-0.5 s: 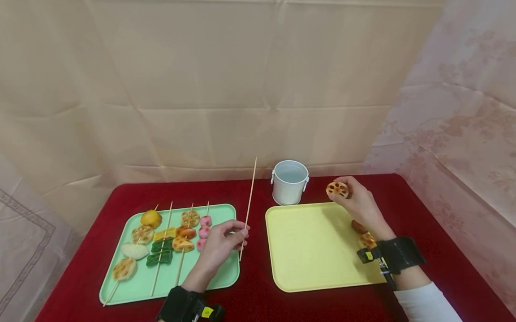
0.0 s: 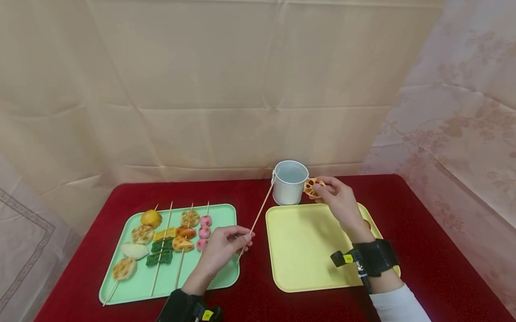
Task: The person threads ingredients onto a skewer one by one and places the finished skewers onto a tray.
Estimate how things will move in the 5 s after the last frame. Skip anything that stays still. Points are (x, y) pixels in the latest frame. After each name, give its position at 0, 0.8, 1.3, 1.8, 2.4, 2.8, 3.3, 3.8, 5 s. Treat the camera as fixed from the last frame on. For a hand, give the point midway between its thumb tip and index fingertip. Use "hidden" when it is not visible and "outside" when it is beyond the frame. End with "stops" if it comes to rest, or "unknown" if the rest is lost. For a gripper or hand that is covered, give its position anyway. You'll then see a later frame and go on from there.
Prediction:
wooden skewer: (257, 219) (270, 230) (270, 229) (270, 229) (267, 228) (267, 228) (268, 222) (265, 218) (260, 219)
lotus root slice: (314, 188) (304, 186) (305, 185) (302, 187) (285, 198) (279, 203) (272, 212) (262, 221) (258, 223)
left hand: (253, 236) (257, 249) (257, 250) (258, 250) (259, 247) (263, 243) (264, 236) (262, 235) (257, 236)
right hand: (315, 182) (309, 182) (310, 180) (306, 182) (290, 192) (284, 196) (274, 205) (268, 212) (339, 202)

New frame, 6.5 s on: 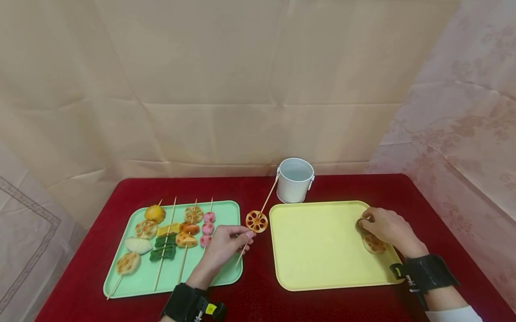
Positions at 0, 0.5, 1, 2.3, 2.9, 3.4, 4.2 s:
wooden skewer: (259, 218) (258, 218) (259, 219) (263, 229) (270, 232) stops
lotus root slice: (256, 221) (256, 222) (258, 222) (261, 231) (265, 238) stops
brown mushroom cap: (364, 224) (356, 213) (332, 197) (307, 193) (304, 193) (301, 193) (293, 198)
left hand: (255, 234) (254, 234) (255, 235) (258, 244) (260, 251) stops
right hand: (362, 223) (353, 209) (333, 193) (308, 187) (305, 188) (302, 190) (294, 196)

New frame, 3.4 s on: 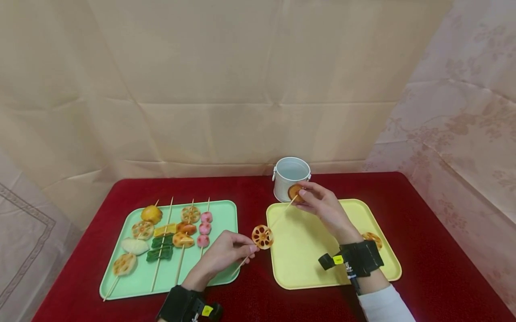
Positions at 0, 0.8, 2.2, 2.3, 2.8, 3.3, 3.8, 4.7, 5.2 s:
wooden skewer: (268, 231) (267, 230) (262, 226) (260, 226) (256, 221) stops
lotus root slice: (262, 236) (263, 234) (259, 228) (259, 227) (255, 223) stops
brown mushroom cap: (297, 192) (289, 197) (271, 210) (270, 210) (265, 206) stops
lotus root slice: (373, 241) (373, 241) (373, 241) (373, 241) (373, 241) (373, 241) (372, 237) (370, 226) (351, 205)
left hand: (257, 250) (259, 247) (256, 241) (255, 241) (252, 237) stops
right hand: (298, 189) (291, 195) (281, 202) (286, 199) (324, 199) (355, 218) (362, 236) (361, 226) (343, 206)

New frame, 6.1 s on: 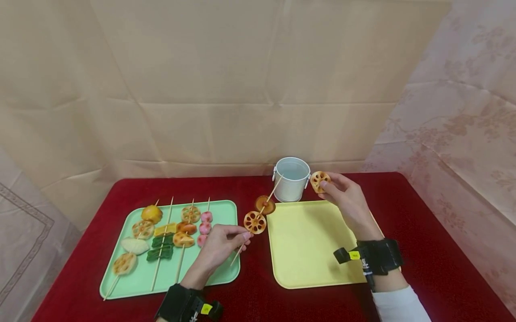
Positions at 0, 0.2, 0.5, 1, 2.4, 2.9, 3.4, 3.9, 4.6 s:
wooden skewer: (256, 221) (256, 221) (259, 224) (266, 226) (267, 226) (264, 226) (265, 230) (250, 231) (222, 239)
lotus root slice: (255, 223) (254, 223) (257, 226) (261, 232) (261, 233) (261, 230) (263, 234) (248, 233) (222, 239)
brown mushroom cap: (265, 205) (265, 205) (269, 208) (275, 215) (275, 217) (274, 214) (274, 216) (258, 214) (225, 220)
lotus root slice: (320, 182) (315, 179) (311, 180) (306, 182) (298, 189) (285, 198) (283, 199) (266, 197) (228, 206)
left hand: (252, 235) (252, 235) (253, 238) (256, 244) (256, 245) (256, 244) (260, 249) (245, 246) (223, 252)
right hand: (322, 179) (319, 177) (315, 178) (310, 180) (302, 185) (291, 195) (287, 197) stops

